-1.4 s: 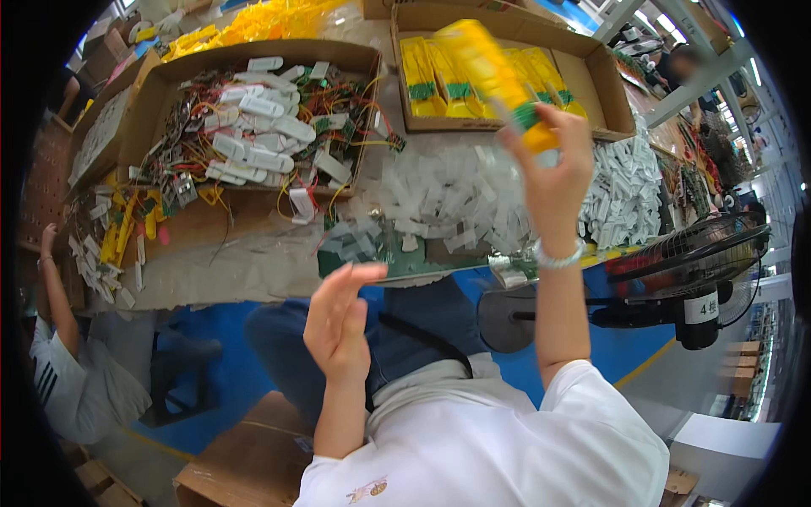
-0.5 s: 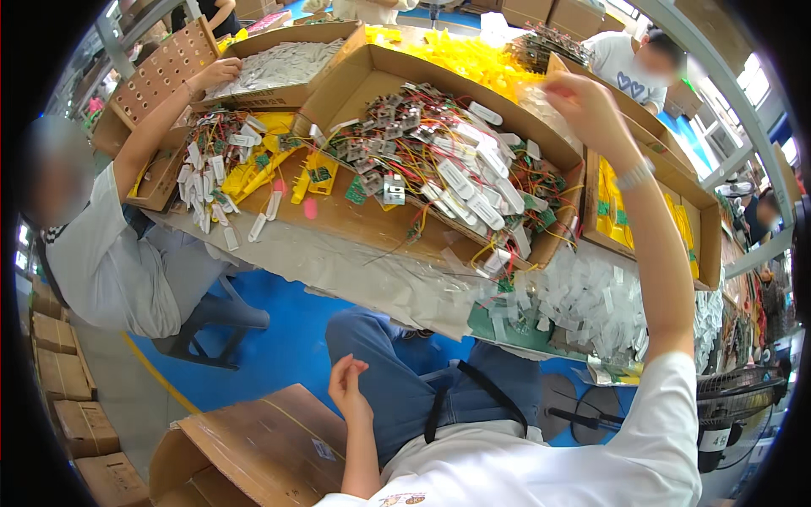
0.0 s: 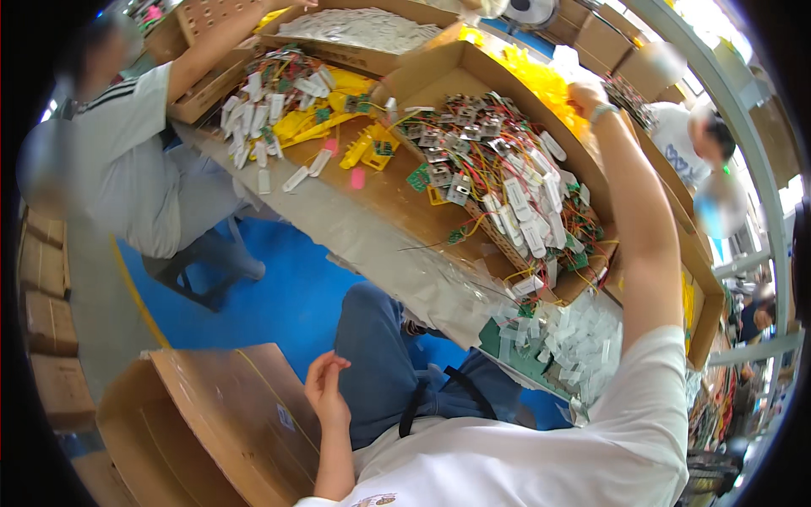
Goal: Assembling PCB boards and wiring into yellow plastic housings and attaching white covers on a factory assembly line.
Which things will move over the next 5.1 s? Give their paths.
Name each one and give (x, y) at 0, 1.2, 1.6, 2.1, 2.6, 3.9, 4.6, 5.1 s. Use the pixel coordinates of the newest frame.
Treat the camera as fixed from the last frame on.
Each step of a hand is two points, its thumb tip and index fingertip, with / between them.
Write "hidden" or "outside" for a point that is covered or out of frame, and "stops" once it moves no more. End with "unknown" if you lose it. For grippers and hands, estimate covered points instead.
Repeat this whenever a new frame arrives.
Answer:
yellow plastic housing: hidden (253, 323) (244, 337) (264, 347) (395, 364) (343, 346) (392, 324) (532, 319)
green circuit board with wires and white module: hidden hidden hidden hidden hidden hidden (679, 265) (586, 360)
left hand: (324, 369)/(324, 358) (231, 331)/(244, 299) (224, 344)/(237, 314) (243, 352)/(259, 312) (421, 386)/(406, 348) (353, 355)/(350, 329) (417, 350)/(400, 300) (559, 388)/(552, 299)
right hand: (556, 91)/(557, 94) (359, 26)/(367, 23) (372, 34)/(378, 30) (405, 43)/(397, 36) (422, 398)/(416, 390) (588, 304)/(600, 285) (668, 285)/(680, 275) (598, 366)/(605, 357)

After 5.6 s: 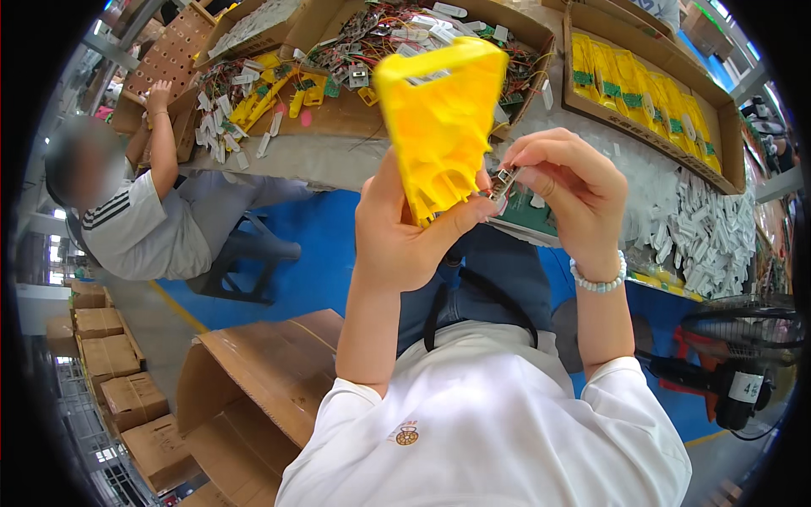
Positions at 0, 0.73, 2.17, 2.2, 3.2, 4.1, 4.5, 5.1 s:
yellow plastic housing: (438, 129) (385, 117) (430, 124) (431, 124) (432, 128) (434, 140) (449, 118) (461, 184)
green circuit board with wires and white module: (503, 181) (468, 144) (436, 170) (437, 170) (435, 176) (439, 179) (453, 150) (453, 223)
left hand: (486, 204)/(446, 118) (430, 136)/(400, 105) (419, 169)/(398, 119) (419, 169)/(400, 119) (416, 175)/(398, 127) (417, 177)/(414, 137) (429, 149)/(434, 108) (448, 208)/(463, 165)
right hand: (521, 177)/(519, 161) (493, 146)/(489, 135) (457, 160)/(458, 150) (457, 160)/(458, 151) (456, 167)/(459, 157) (462, 169)/(456, 152) (489, 209)/(480, 176) (502, 139)/(509, 124)

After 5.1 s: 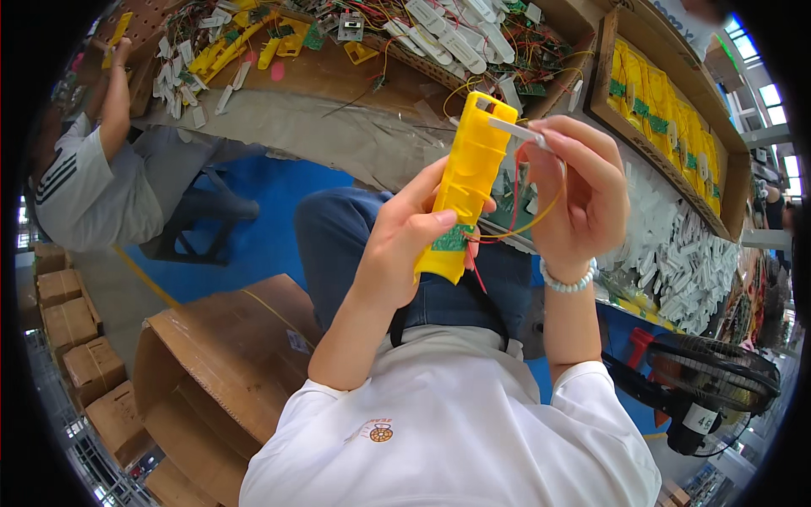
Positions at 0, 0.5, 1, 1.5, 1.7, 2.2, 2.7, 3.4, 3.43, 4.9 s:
yellow plastic housing: (466, 185) (477, 206) (494, 237) (483, 204) (445, 202) (431, 179) (451, 176) (467, 177) (465, 181) (445, 181)
green circuit board with wires and white module: (452, 237) (459, 261) (462, 301) (463, 257) (439, 251) (438, 221) (457, 216) hidden hidden hidden
white oval port cover: hidden hidden hidden hidden hidden hidden (481, 223) (473, 209) (472, 210) (446, 218)
left hand: (449, 218)/(469, 157) (455, 214)/(480, 186) (445, 233)/(495, 224) (453, 234)/(440, 203) (424, 220)/(440, 185) (410, 173)/(433, 141) (426, 151)/(446, 127) (461, 165)/(456, 135) (461, 166)/(457, 136) (419, 174)/(432, 150)
right hand: (536, 146)/(553, 133) (522, 150)/(533, 137) (502, 157)/(503, 137) (491, 200)/(476, 164) (520, 169)/(516, 142) (596, 152)/(597, 139) (495, 223)/(494, 197) (485, 208)/(490, 188) (484, 208)/(489, 190) (455, 209)/(456, 199)

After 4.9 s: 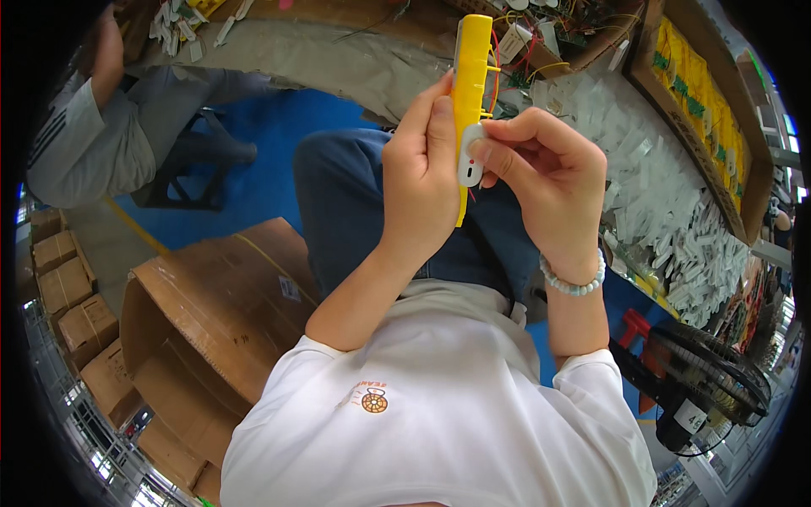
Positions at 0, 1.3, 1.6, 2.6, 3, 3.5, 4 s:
yellow plastic housing: (471, 114) (374, 89) (384, 83) (350, 117) (355, 117) (386, 102) (761, 155)
green circuit board with wires and white module: hidden (431, 141) (444, 135) (430, 139) (432, 140) (456, 140) (754, 181)
white oval port cover: (471, 155) (404, 154) (418, 150) (415, 165) (416, 165) (434, 164) hidden
left hand: (443, 102)/(458, 80) (347, 121)/(400, 65) (358, 111)/(412, 60) (354, 112)/(371, 56) (352, 115)/(369, 57) (384, 111)/(413, 59) (446, 165)/(457, 144)
right hand: (483, 145)/(485, 134) (434, 174)/(467, 121) (451, 167)/(479, 120) (447, 163)/(465, 123) (445, 166)/(469, 127) (463, 170)/(487, 129) (743, 178)/(755, 189)

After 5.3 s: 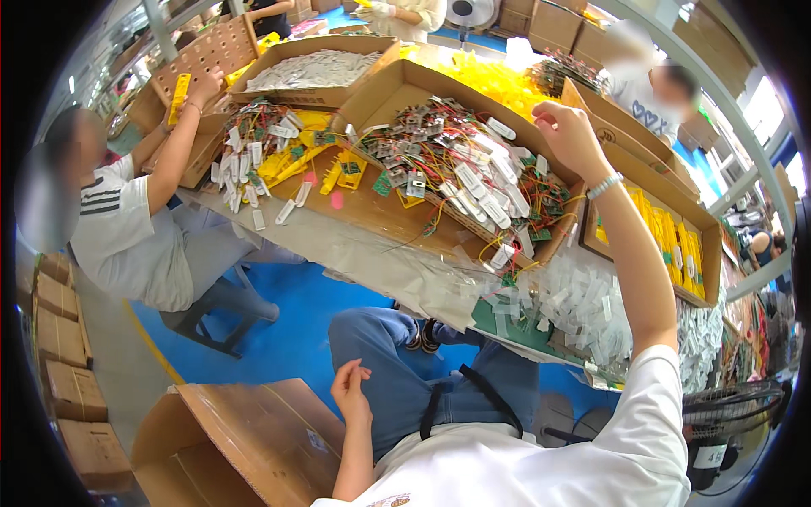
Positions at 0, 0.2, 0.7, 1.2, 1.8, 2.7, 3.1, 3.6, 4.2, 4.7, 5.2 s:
yellow plastic housing: hidden hidden (527, 109) (383, 194) (331, 366) (353, 331) (378, 345) (378, 350) (385, 353) (390, 326) (378, 306)
green circuit board with wires and white module: hidden hidden hidden hidden hidden (534, 15) (557, 52) (572, 42) (573, 74) (570, 142) (504, 302)
left hand: (356, 368)/(359, 361) (343, 380)/(346, 374) (329, 374)/(331, 367) (351, 341)/(349, 298) (329, 360)/(332, 348) (394, 339)/(367, 312) (412, 358)/(391, 334) (414, 360)/(392, 336) (421, 359)/(398, 334) (441, 338)/(409, 309) (479, 318)/(432, 278)
right hand: (544, 120)/(539, 117) (535, 109)/(539, 108) (520, 108)/(532, 108) (421, 223)/(415, 201) (433, 83)/(432, 78) (546, 27)/(542, 22) (580, 40)/(578, 34) (591, 46)/(589, 40) (576, 86)/(575, 78) (592, 146)/(584, 134) (529, 296)/(525, 284)

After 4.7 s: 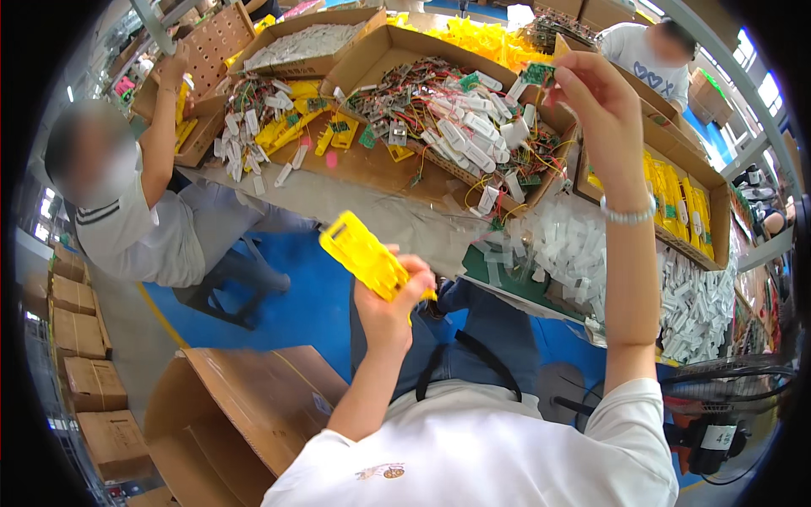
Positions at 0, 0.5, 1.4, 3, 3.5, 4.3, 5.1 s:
yellow plastic housing: (375, 264) (349, 227) (419, 201) (437, 204) (440, 210) (451, 205) (464, 211)
green circuit board with wires and white module: (539, 75) (474, 223) (437, 247) (441, 249) (443, 252) (452, 251) (452, 260)
left hand: (425, 276)/(394, 248) (450, 240)/(401, 201) (384, 206)/(408, 182) (416, 240)/(408, 202) (421, 246)/(413, 211) (434, 250)/(423, 203) (436, 263)/(435, 221)
right hand: (561, 76)/(553, 68) (500, 218)/(496, 206) (458, 238)/(455, 230) (457, 242)/(450, 215) (462, 244)/(456, 224) (469, 243)/(465, 213) (457, 250)/(457, 217)

